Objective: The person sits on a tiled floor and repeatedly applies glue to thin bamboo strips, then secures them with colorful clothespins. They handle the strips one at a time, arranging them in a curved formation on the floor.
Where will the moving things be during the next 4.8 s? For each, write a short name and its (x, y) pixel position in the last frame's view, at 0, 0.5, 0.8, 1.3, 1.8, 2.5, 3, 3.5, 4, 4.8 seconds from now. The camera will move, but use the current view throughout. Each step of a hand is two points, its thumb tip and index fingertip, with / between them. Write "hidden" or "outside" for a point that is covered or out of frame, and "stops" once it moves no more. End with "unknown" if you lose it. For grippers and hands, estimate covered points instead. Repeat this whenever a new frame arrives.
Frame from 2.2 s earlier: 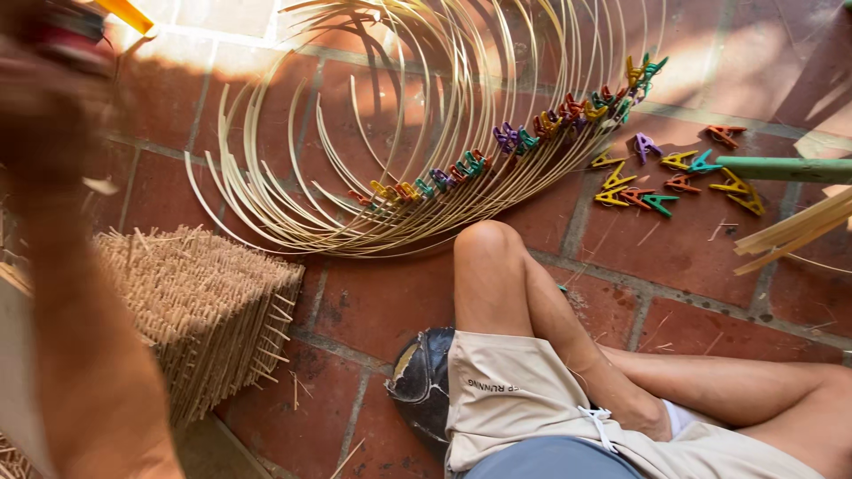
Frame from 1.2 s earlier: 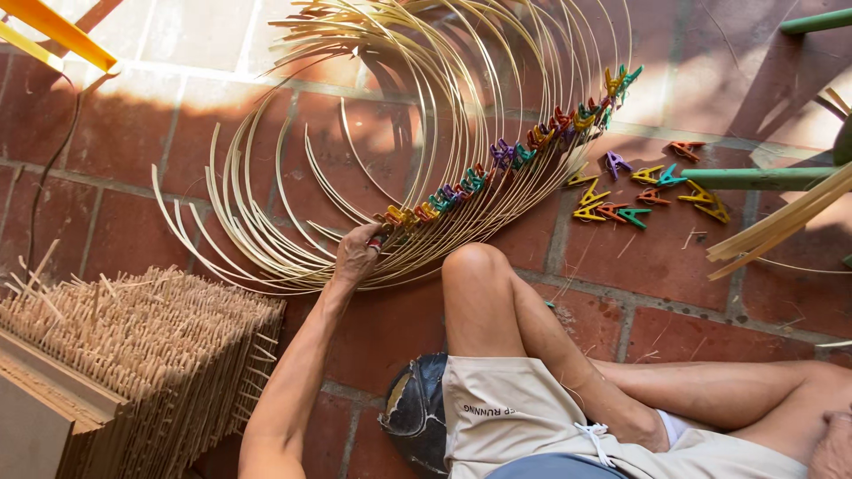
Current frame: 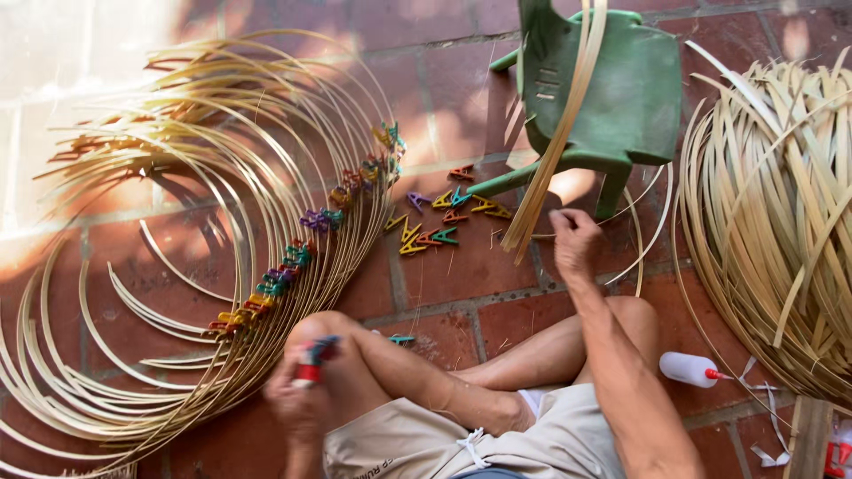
thin bamboo strip: (575, 106) (620, 77) (539, 138) (286, 332) (512, 372) (501, 396) (503, 384) (518, 357) (544, 383) (577, 377)
thin bamboo strip: (570, 113) (570, 113) (570, 113) (570, 113) (558, 119) (507, 226) (519, 234) (561, 240) (585, 299) (567, 270)
left hand: (298, 357)/(317, 344) (427, 356)/(435, 350) (389, 234)/(408, 220) (43, 77)/(132, 102) (428, 447)/(422, 393) (494, 432)/(476, 374) (488, 419)/(481, 365) (504, 418)/(508, 374) outside/(549, 420) outside/(524, 414)
right hand: (548, 204)/(552, 203) (564, 184)/(560, 186) (505, 324)/(501, 319) (488, 284)/(490, 275) (532, 194)/(534, 196) (498, 262)/(489, 259) (500, 296)/(493, 287) (534, 365)/(510, 303) (576, 456)/(540, 379) (656, 362)/(715, 361)

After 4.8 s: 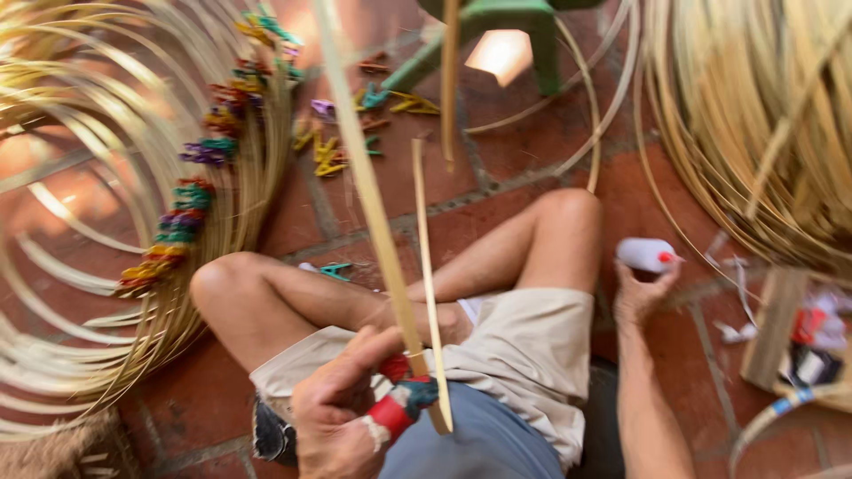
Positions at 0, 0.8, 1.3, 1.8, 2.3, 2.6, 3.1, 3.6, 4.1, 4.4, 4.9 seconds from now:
thin bamboo strip: (430, 293) (402, 269) (396, 271) (396, 266) (411, 273) (414, 285) (406, 266) (396, 276) (389, 264) (384, 269) (391, 264)
thin bamboo strip: (359, 166) (376, 153) (381, 151) (372, 145) (331, 142) (268, 144) (261, 82) (287, 112) (322, 119) (317, 90) (275, 40)
white glue bottle with red nozzle: (647, 254) (588, 320) (612, 334) (610, 298) (648, 239) (635, 240) stops
green clothespin: (369, 146) (369, 146) (369, 146) (369, 146) (369, 146) (369, 146) (382, 149) (448, 287) (449, 351) (436, 358) (412, 322)
orange clothespin: (347, 151) (347, 151) (347, 151) (347, 151) (347, 151) (347, 151) (347, 151) (347, 151) (347, 151) (347, 151) (361, 128)
yellow clothespin: (329, 165) (329, 165) (329, 165) (329, 165) (329, 165) (329, 165) (329, 165) (329, 165) (329, 165) (329, 165) (347, 157)
left hand: (431, 398)/(420, 330) (482, 378)/(469, 314) (484, 379)/(471, 318) (480, 377)/(464, 314) (437, 389)/(427, 342) (344, 438)/(380, 375) (404, 376)/(396, 333) (426, 368)/(419, 324) (441, 379)/(435, 338) (430, 392)/(432, 342) (408, 355)/(422, 327)
right hand: (623, 249)/(686, 240) (598, 340)/(616, 280) (637, 350)/(617, 314) (632, 322)/(638, 246) (637, 224)/(680, 215) (602, 248)/(616, 242) (386, 152)/(384, 140) (488, 286)/(450, 260) (517, 358)/(474, 333) (425, 188)/(417, 181) (352, 117)/(362, 110)

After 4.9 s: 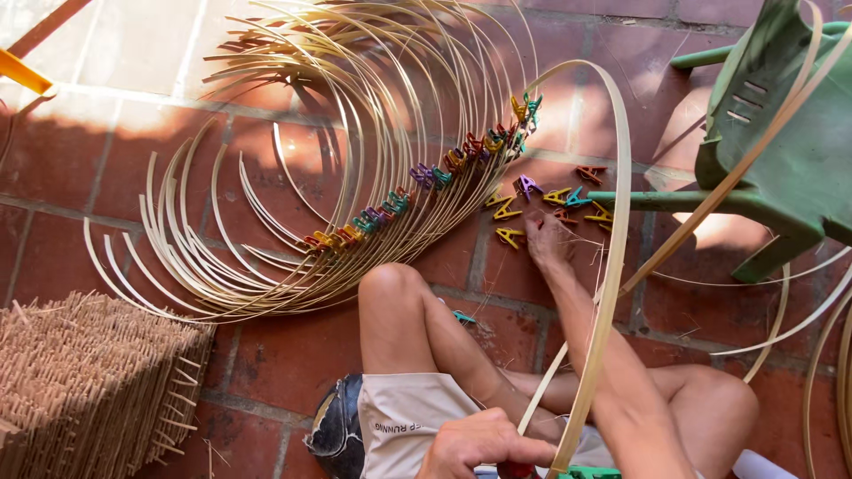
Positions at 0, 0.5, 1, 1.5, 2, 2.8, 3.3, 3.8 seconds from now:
thin bamboo strip: (546, 379) (550, 394) (576, 368) (585, 340) (564, 368) (585, 342) (548, 452) (7, 179)
thin bamboo strip: (622, 200) (620, 243) (671, 258) (720, 267) (721, 248) (721, 263) hidden hidden
green clothespin: (588, 472) outside outside outside outside outside (407, 403) hidden
orange clothespin: (535, 221) (722, 353) outside outside outside outside (346, 313) hidden
left hand: (530, 476)/(550, 456) outside/(562, 462) outside outside/(550, 461) outside/(550, 473) outside (362, 360)/(380, 347) outside
right hand: (527, 205)/(536, 202) (731, 352)/(729, 347) outside outside/(526, 475) (555, 471)/(547, 447) outside/(534, 467) (721, 349)/(732, 320) (688, 375)/(693, 371)

